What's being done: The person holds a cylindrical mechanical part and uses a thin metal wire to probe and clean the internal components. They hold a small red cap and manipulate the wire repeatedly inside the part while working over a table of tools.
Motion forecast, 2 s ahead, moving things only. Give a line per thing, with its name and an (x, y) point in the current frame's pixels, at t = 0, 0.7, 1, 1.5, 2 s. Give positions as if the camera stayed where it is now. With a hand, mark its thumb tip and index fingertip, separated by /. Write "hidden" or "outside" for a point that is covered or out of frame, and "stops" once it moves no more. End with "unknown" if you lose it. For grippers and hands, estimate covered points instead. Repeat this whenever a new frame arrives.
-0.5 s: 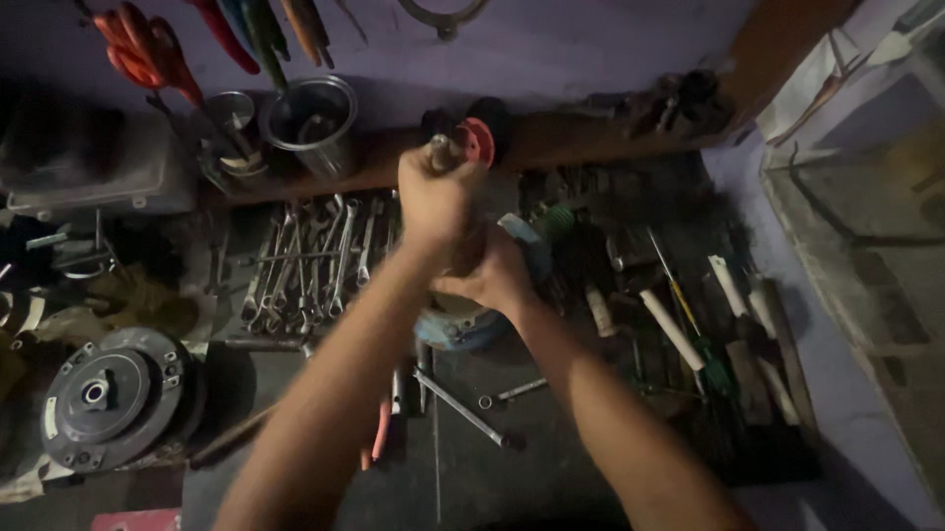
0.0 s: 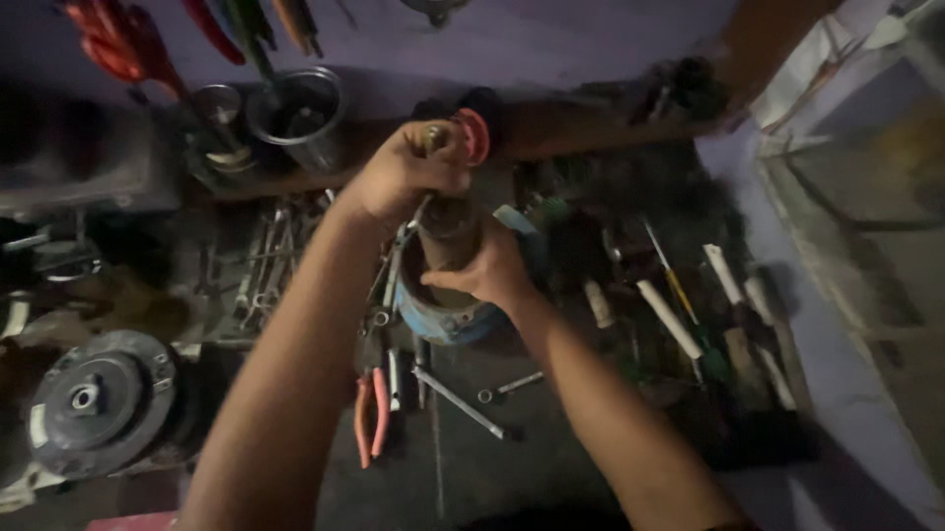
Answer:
left hand: (469, 178)/(438, 164) (498, 155)/(456, 146) (463, 126)/(415, 112) (478, 146)/(441, 173) (481, 148)/(455, 173)
right hand: (429, 280)/(456, 212) (447, 218)/(448, 197) (422, 275)/(454, 211) (422, 282)/(455, 212) (420, 293)/(431, 222)

